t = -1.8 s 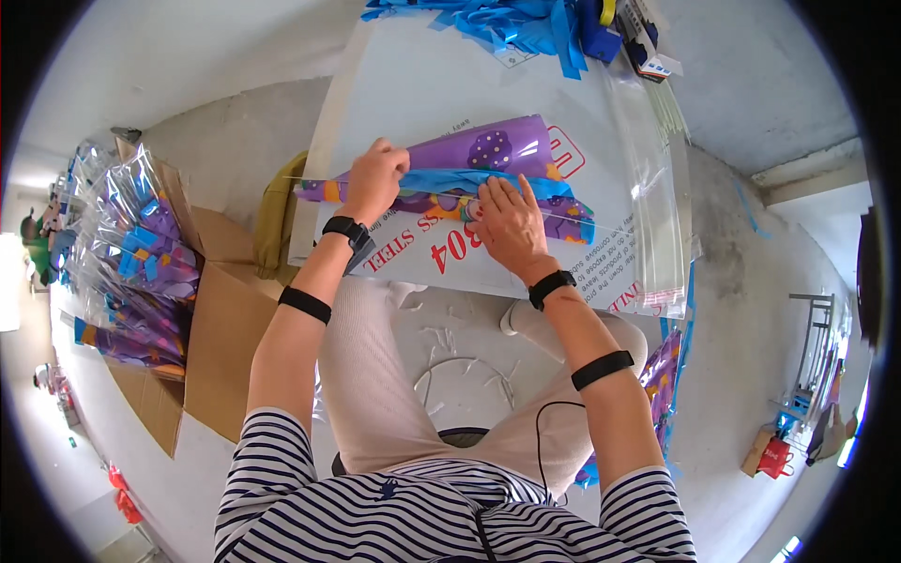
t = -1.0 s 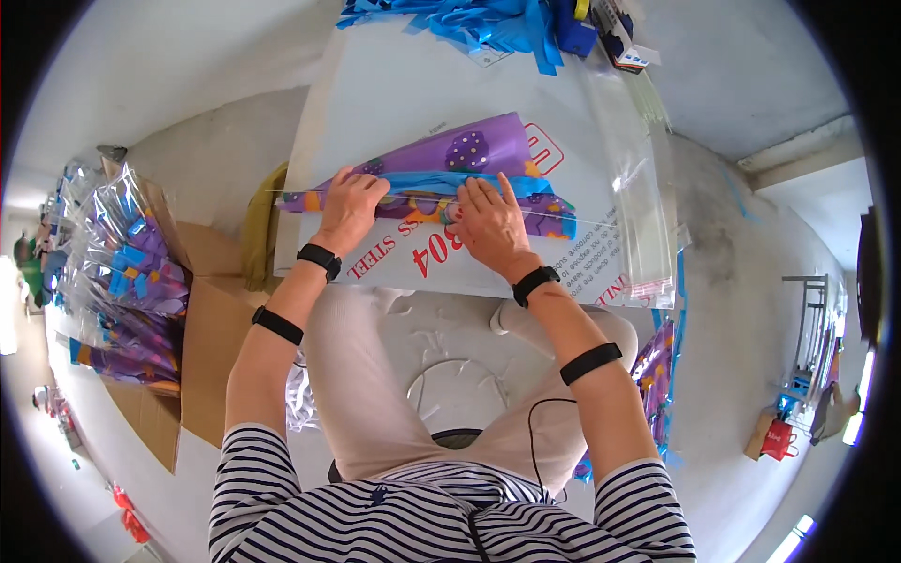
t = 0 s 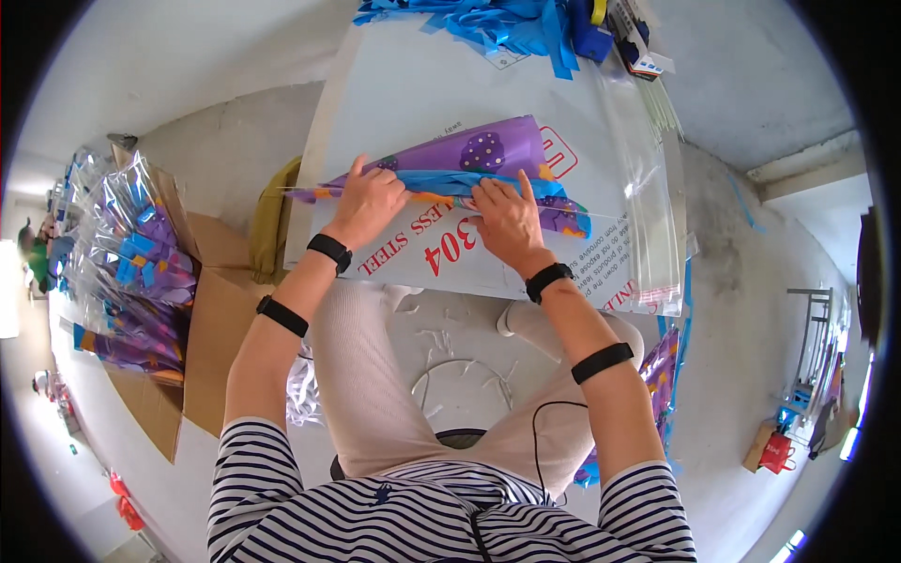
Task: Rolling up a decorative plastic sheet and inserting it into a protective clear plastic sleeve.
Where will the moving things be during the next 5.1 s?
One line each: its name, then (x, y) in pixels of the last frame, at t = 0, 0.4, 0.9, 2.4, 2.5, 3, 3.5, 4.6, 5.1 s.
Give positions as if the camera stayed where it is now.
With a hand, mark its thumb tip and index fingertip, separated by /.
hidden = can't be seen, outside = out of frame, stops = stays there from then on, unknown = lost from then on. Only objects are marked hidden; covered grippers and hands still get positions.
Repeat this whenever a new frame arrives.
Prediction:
purple patterned plastic sheet: (442, 179) (441, 177) (445, 172) (455, 173) (457, 174) (457, 175) (452, 176) (456, 175) (460, 174)
left hand: (407, 198)/(395, 196) (406, 201)/(393, 199) (404, 175)/(394, 181) (426, 190)/(436, 173) (435, 202)/(446, 177) (439, 210)/(448, 176) (447, 221)/(454, 176) stops
right hand: (475, 215)/(476, 189) (484, 203)/(477, 190) (494, 189)/(496, 184) (503, 183)/(511, 176) (505, 184)/(514, 177) (574, 196)/(590, 187) (579, 201)/(585, 195) (585, 197)/(594, 206) (492, 237)/(520, 187)

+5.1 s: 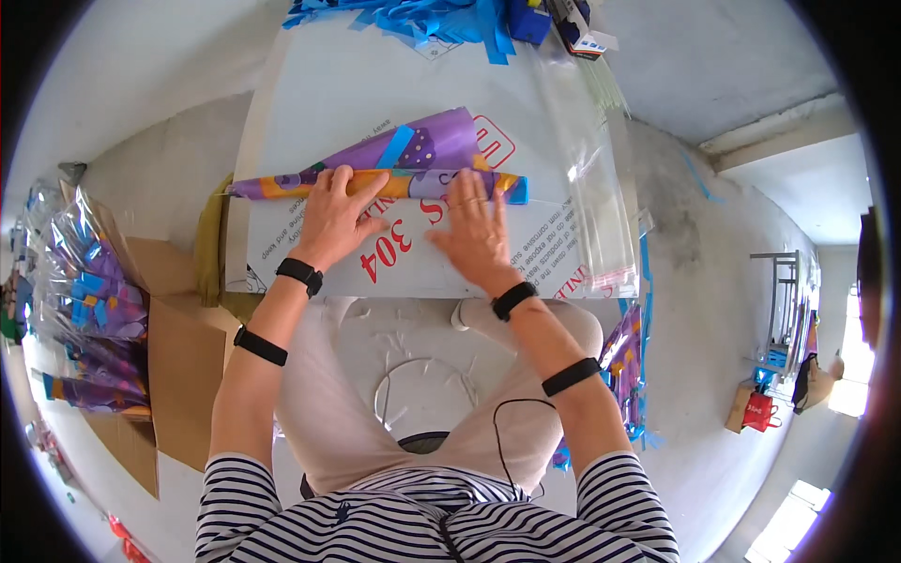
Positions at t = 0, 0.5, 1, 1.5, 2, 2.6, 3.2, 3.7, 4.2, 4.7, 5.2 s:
left hand: (382, 224)/(385, 176) (370, 208)/(376, 175) (358, 189)/(363, 175) (358, 173)/(358, 172) (358, 172)/(358, 171) (357, 173)/(357, 172) (364, 196)/(361, 181) (369, 206)/(366, 177) stops
right hand: (428, 237)/(453, 182) (530, 204)/(540, 181) (523, 189)/(521, 162) (495, 177)/(503, 175) (492, 164)/(499, 168) (494, 160)/(497, 163) (471, 162)/(474, 154) (404, 175)/(395, 163) (400, 159)/(391, 154) (401, 156)/(388, 153) (411, 163)/(408, 165)

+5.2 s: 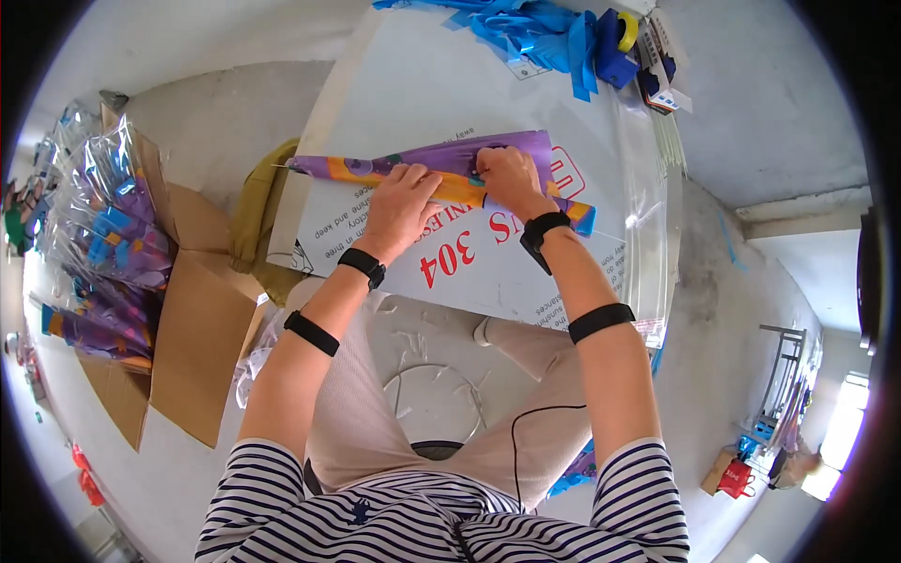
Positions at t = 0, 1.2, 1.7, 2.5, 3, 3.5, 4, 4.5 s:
purple patterned plastic sheet: (446, 176) (452, 168) (448, 158) (456, 157) (455, 144) (446, 149) (443, 149) (475, 145)
left hand: (438, 206)/(439, 176) (429, 178)/(433, 165) (428, 159)/(427, 147) (453, 178)/(455, 158) (457, 141)/(448, 139) (453, 138)/(446, 132) (463, 140)/(456, 133) (488, 151)/(481, 147)
right hand: (485, 174)/(481, 175) (487, 186)/(490, 181) (514, 163)/(533, 164) (513, 173)/(530, 157) (539, 162)/(543, 150) (537, 141)/(541, 129) (536, 136)/(526, 132) (562, 144)/(587, 127)

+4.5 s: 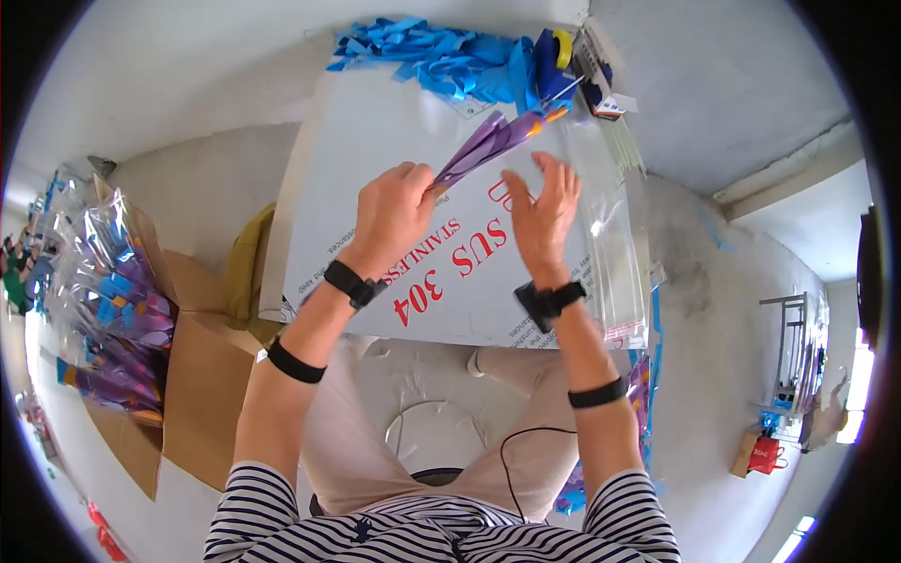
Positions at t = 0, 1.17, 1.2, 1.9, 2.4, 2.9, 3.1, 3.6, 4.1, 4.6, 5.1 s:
purple patterned plastic sheet: (422, 193) (460, 441) (461, 442) (461, 436) (484, 452) (524, 442) (536, 422) (622, 407) (618, 421) (562, 371) (539, 356)
clear plastic sleeve: hidden hidden hidden hidden hidden hidden hidden (613, 222) (497, 264) (452, 241) (449, 245)
left hand: (436, 195)/(428, 194) (494, 447)/(490, 377) (487, 456)/(491, 379) (461, 421)/(451, 347) (439, 414)/(464, 328) (523, 414)/(527, 383) (540, 383)/(539, 373) (596, 266)/(588, 219) (480, 328)/(477, 303) (486, 324)/(483, 322) (498, 325)/(498, 324)
right hand: (503, 176)/(523, 155) (474, 487)/(473, 448) (480, 482)/(477, 449) (484, 482)/(501, 450) (509, 472)/(498, 459) (518, 433)/(520, 430) (530, 423)/(531, 426) (628, 394)/(616, 396) (625, 398)/(611, 401) (545, 323)/(537, 332) (514, 299)/(512, 308)

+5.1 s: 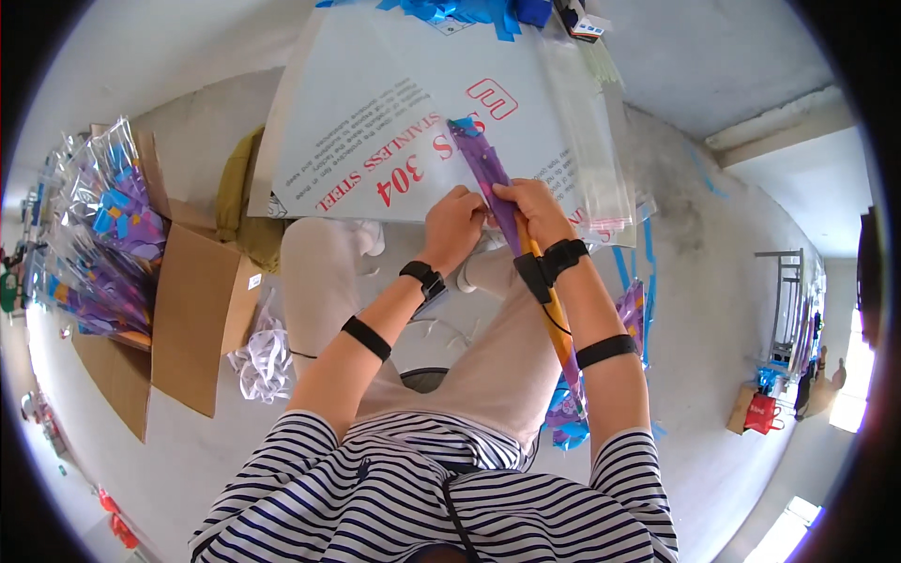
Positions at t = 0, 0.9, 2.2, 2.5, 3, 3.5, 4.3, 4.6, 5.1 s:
purple patterned plastic sheet: (524, 242) (565, 253) (587, 385) (577, 392) (571, 383) (556, 370) (547, 368) (544, 366) (542, 350)
clear plastic sleeve: (429, 134) (373, 169) (462, 139) (465, 138) (465, 141) (470, 149) (475, 163) (474, 163) (490, 193)
left hand: (481, 211)/(481, 211) (382, 247)/(386, 239) (503, 222)/(489, 230) (503, 216)/(491, 225) (507, 224)/(493, 233) (515, 247)/(505, 260) (507, 289)/(519, 283) (498, 281)/(515, 274) (510, 327)/(528, 314)
right hand: (495, 183)/(494, 194) (544, 201)/(541, 207) (585, 371)/(576, 374) (576, 379)/(569, 382) (566, 372)/(561, 377) (554, 356)/(547, 360) (544, 355)/(534, 355) (539, 354)/(530, 354) (542, 330)/(532, 332)

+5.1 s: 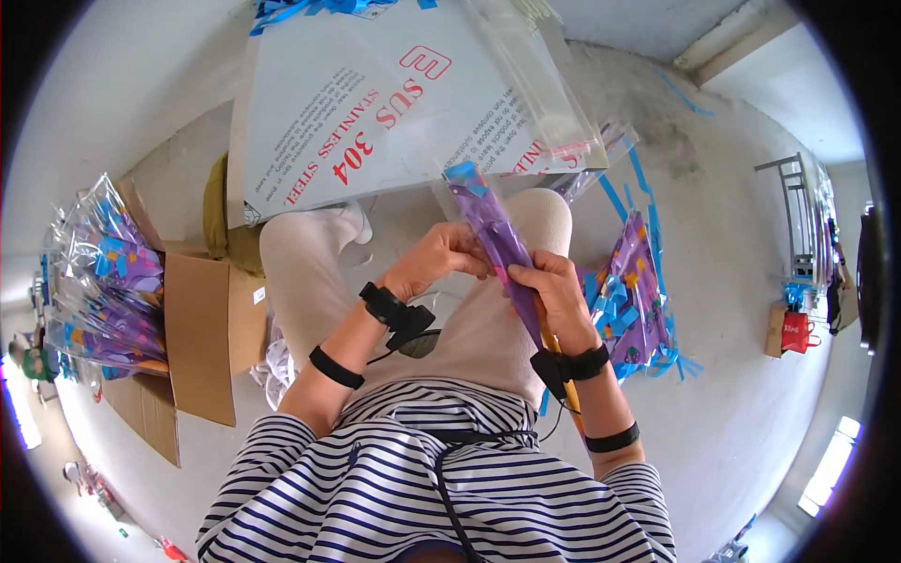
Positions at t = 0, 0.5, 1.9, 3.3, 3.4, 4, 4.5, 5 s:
purple patterned plastic sheet: (522, 286) (508, 281) (514, 277) (486, 271) (480, 264) (439, 215) (414, 204) (415, 188)
clear plastic sleeve: (429, 144) (421, 136) (438, 139) (402, 137) (392, 131) (360, 130) (339, 123) (353, 113)
left hand: (484, 270)/(501, 253) (492, 228)/(489, 220) (479, 243)/(480, 246) (464, 230)/(469, 224) (456, 222)/(459, 215) (460, 236)/(459, 238) (381, 165)/(383, 179) (427, 200)/(428, 212)
right hand: (516, 265)/(508, 270) (499, 262)/(504, 266) (504, 249)/(510, 246) (476, 241)/(496, 225) (473, 247)/(492, 227) (475, 274)/(474, 285) (470, 282)/(466, 291) (460, 260)/(456, 271)

